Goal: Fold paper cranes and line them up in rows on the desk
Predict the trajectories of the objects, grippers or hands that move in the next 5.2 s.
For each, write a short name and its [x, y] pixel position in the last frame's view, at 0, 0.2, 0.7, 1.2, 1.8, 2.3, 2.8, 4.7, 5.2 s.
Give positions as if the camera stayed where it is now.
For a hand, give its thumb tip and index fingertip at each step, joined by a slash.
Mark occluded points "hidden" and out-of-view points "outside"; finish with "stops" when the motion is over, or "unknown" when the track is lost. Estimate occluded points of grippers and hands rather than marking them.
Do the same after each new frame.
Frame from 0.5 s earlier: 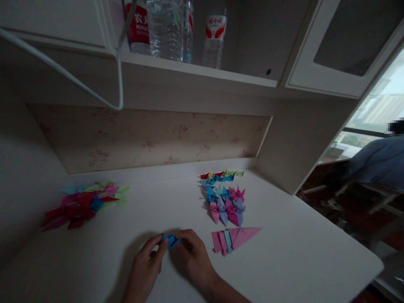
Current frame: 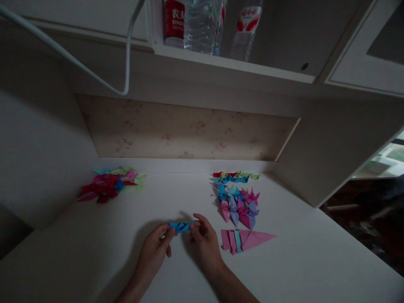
right hand: [192, 224]/[193, 215] [193, 223]/[193, 218] [191, 224]/[187, 224] [192, 223]/[188, 224] [190, 226]/[186, 227] [186, 227]/[185, 230] unknown

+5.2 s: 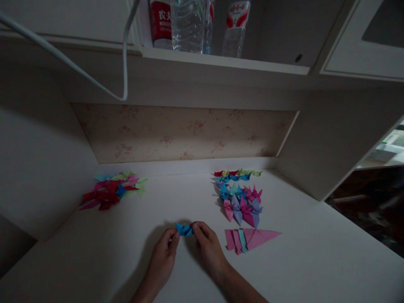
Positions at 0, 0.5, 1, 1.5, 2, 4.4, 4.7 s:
small blue origami boat: [184, 229] [185, 229] [184, 229] [185, 229] [194, 230] [245, 176] [245, 177]
right hand: [194, 225]/[191, 232] [194, 225]/[191, 232] [195, 224]/[191, 233] [194, 225]/[191, 233] [205, 225]/[204, 234] [246, 178]/[244, 178] [245, 175]/[244, 175]

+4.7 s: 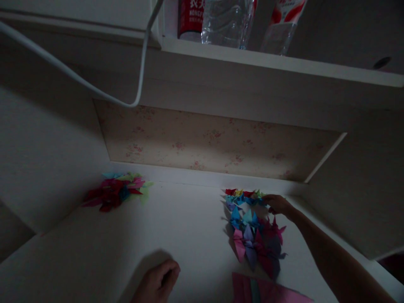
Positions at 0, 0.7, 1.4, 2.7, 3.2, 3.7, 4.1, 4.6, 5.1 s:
small blue origami boat: [263, 203] [276, 204] stops
light green paper crane: hidden hidden [128, 185] [128, 185] [143, 183] [146, 194] [150, 209] outside outside
left hand: [181, 268]/[179, 281] [178, 275]/[180, 286] [156, 239]/[158, 243] [145, 213]/[147, 206] [146, 185]/[145, 187] unknown
right hand: [264, 201]/[263, 200] [237, 243]/[233, 241] [189, 288]/[180, 292] [190, 284]/[183, 289] [189, 281]/[182, 288] [188, 279]/[183, 288] [189, 280]/[184, 285] [195, 275]/[191, 271] [196, 272]/[190, 277]

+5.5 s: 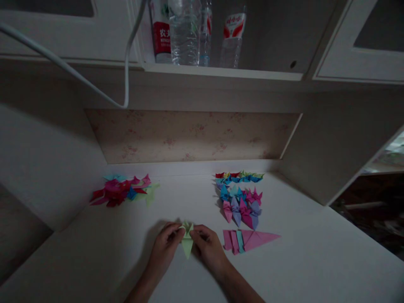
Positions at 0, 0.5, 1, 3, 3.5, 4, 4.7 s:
light green paper crane: [187, 237] [188, 233] [219, 201] [269, 202] stops
left hand: [185, 229]/[186, 230] [184, 229]/[182, 239] [217, 196]/[214, 191] [269, 194]/[268, 193] [268, 196]/[265, 192] [257, 182]/[259, 185] [172, 230]/[161, 244]
right hand: [191, 230]/[189, 236] [197, 225]/[194, 229] [205, 217]/[201, 228] unknown

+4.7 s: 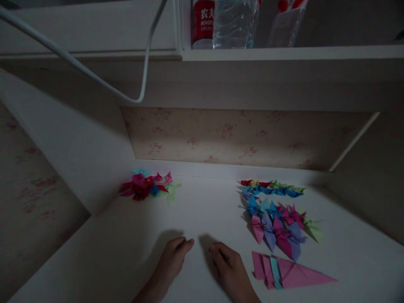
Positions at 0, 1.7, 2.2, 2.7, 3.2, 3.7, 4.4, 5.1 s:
large light green origami figure: [171, 191] [165, 188] [180, 190] [204, 239] [202, 255] [199, 259] [196, 257] [196, 267]
right hand: [211, 248]/[208, 260] [169, 174]/[168, 177] [184, 180]/[184, 181] [214, 227]/[206, 225] [212, 238]/[209, 243] [203, 253]/[202, 248] [205, 259]/[201, 250] [199, 267]/[194, 264]

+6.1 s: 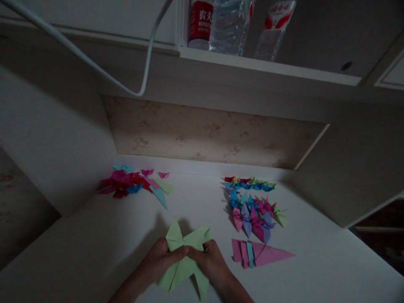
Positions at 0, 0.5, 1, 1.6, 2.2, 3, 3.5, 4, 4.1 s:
large light green origami figure: [186, 255] [186, 251] [186, 253] [189, 258] outside [260, 286] stops
left hand: [189, 248]/[191, 253] [186, 246]/[188, 250] [188, 247]/[189, 252] [186, 257]/[186, 258] [183, 244]/[183, 251] [173, 228]/[175, 231] [164, 204]/[162, 201] [147, 206]/[151, 201] [152, 214]/[154, 208]
right hand: [186, 249]/[181, 249] [190, 245]/[185, 248] [191, 244]/[185, 249] [195, 248]/[189, 252] outside [201, 288]/[198, 292] [155, 256]/[148, 264] [157, 262]/[148, 266] [159, 251]/[153, 258]

